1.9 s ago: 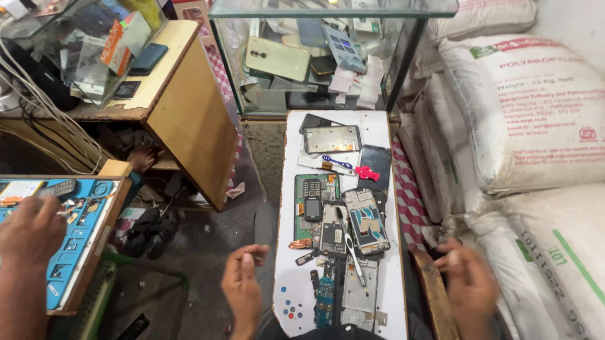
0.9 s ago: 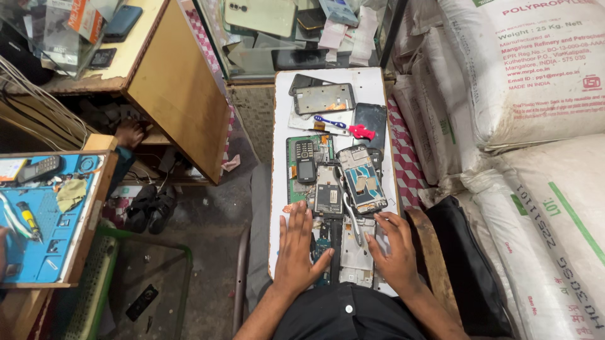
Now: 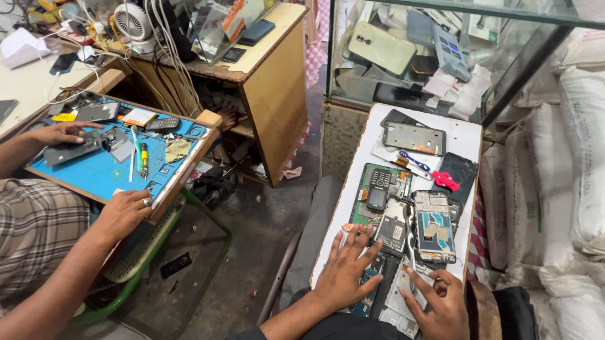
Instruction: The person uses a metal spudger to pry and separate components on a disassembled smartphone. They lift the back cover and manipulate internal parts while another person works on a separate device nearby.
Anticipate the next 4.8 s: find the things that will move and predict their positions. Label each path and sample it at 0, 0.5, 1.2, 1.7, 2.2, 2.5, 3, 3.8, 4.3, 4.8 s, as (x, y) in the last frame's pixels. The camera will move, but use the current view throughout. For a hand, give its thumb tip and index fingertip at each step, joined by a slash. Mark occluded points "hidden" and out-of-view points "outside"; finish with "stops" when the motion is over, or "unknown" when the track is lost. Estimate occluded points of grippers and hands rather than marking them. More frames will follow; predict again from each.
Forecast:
white and grey toothbrush with black bristles: (409, 241) (409, 241) (409, 243) (405, 249) (416, 258) (440, 254) (432, 251) (433, 244) (463, 255) (481, 245)
right hand: (404, 296)/(412, 272) (411, 292)/(414, 274) (417, 288)/(416, 274) (428, 284)/(430, 276) (458, 285)/(458, 276) (478, 279)/(475, 273) (465, 270)/(464, 263) (460, 273)/(460, 267) (477, 279)/(481, 268) (474, 280)/(479, 257)

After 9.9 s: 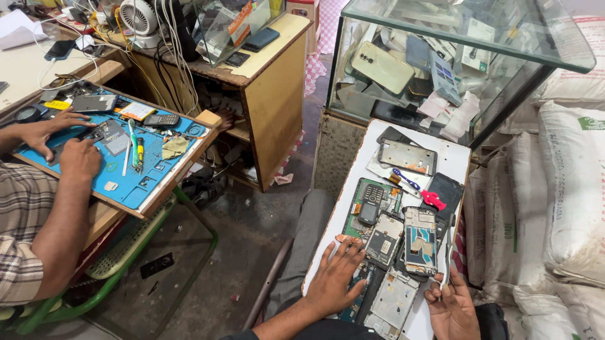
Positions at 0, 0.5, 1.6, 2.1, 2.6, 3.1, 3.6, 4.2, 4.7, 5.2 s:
white and grey toothbrush with black bristles: (447, 258) (447, 258) (446, 261) (448, 260) (441, 260) (446, 259) (437, 256) (448, 260) (451, 257) (434, 250)
left hand: (363, 283)/(362, 251) (363, 283)/(362, 251) (364, 283)/(362, 252) (364, 284)/(362, 252) (364, 282)/(363, 251) (364, 284)/(362, 252) (363, 283)/(361, 251) (357, 257)/(353, 231) (357, 253)/(346, 223) (358, 252)/(346, 223)
right hand: (448, 290)/(449, 269) (448, 290)/(449, 269) (450, 289)/(447, 268) (450, 292)/(450, 271) (448, 290)/(446, 270) (450, 292)/(449, 272) (445, 292)/(444, 272) (450, 292)/(452, 271) (450, 292)/(455, 272) (436, 286)/(440, 269)

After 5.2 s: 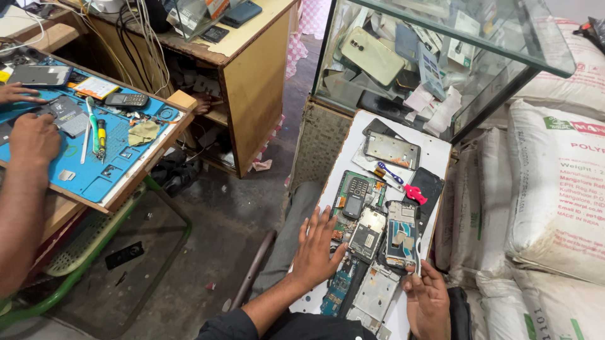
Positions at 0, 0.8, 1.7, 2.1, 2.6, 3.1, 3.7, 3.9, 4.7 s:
white and grey toothbrush with black bristles: (417, 246) (414, 252) (512, 275) (433, 255) (408, 254) (409, 251) (431, 246) (434, 247) (427, 231)
left hand: (344, 248)/(333, 218) (343, 250)/(330, 215) (345, 250)/(337, 220) (345, 252)/(340, 225) (350, 260)/(352, 230) (352, 258)/(357, 232) (351, 256)/(352, 228) (351, 255)/(348, 226) (351, 256)/(347, 228)
right hand: (417, 281)/(421, 264) (416, 286)/(419, 269) (499, 307)/(481, 299) (421, 279)/(425, 268) (403, 276)/(406, 265) (406, 271)/(408, 260) (423, 269)/(423, 255) (425, 268)/(424, 255) (401, 248)/(413, 244)

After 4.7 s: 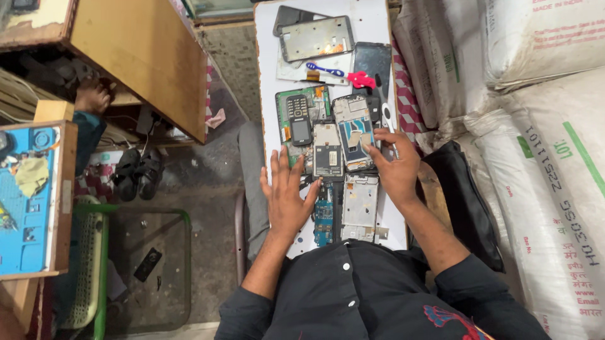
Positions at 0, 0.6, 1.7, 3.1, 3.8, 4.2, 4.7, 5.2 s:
white and grey toothbrush with black bristles: (387, 114) (405, 97) (443, 131) (429, 141) (388, 142) (393, 138) (449, 143) (421, 169)
silver phone frame with blue pattern: (355, 131) (368, 121) (413, 160) (399, 168) (357, 174) (362, 164) (407, 161) (395, 180)
black phone frame with orange flex cables: hidden hidden (420, 132) (407, 143) (358, 144) (354, 155) (344, 161) (338, 165)
grey and black phone panel: hidden hidden hidden hidden hidden hidden (311, 156) (306, 168)
silver metal phone plate: (360, 207) (360, 207) (360, 207) (358, 134) (364, 128) stops
left hand: (318, 182)/(301, 156) (318, 182)/(298, 155) (360, 196)/(367, 173) (362, 103)/(365, 90) (354, 176)/(352, 160) (351, 183)/(345, 150) (335, 173)/(322, 147) (330, 177)/(317, 153)
right hand: (367, 147)/(377, 136) (386, 131)/(397, 123) (434, 166)/(446, 161) (423, 172)/(433, 168) (384, 177)/(389, 170) (388, 171)/(388, 167) (435, 173)/(439, 171) (413, 196)/(408, 189)

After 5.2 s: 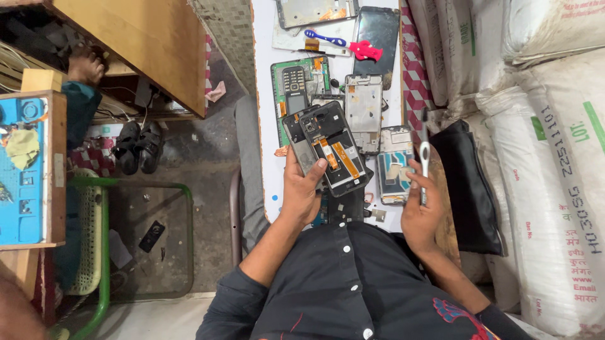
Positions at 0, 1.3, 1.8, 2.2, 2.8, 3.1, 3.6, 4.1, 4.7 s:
white and grey toothbrush with black bristles: (424, 154) (392, 157) (418, 146) (391, 152) (392, 153) (390, 155) (377, 170) (357, 182) (348, 194)
silver phone frame with blue pattern: (396, 165) (386, 186) stops
black phone frame with orange flex cables: (336, 148) (330, 211) (374, 192) (354, 210) (343, 230) (339, 245) stops
grey and black phone panel: (302, 151) (332, 177) (319, 184) (340, 185) (338, 190) (329, 189) (313, 190) (333, 197) (329, 193)
left hand: (327, 161)/(314, 135) (343, 186)/(338, 158) (309, 185)/(317, 170) (327, 184)/(336, 166) (329, 187)/(344, 173) (316, 187)/(329, 167) (288, 174)/(326, 168) (300, 180)/(346, 172) (298, 177)/(348, 173)
right hand: (414, 182)/(409, 175) (376, 182)/(382, 175) (402, 170)/(405, 169) (380, 181)/(379, 171) (387, 188)/(377, 171) (386, 188)/(382, 175) (386, 199)/(389, 177) (366, 201)/(368, 186) (357, 209)/(361, 196)

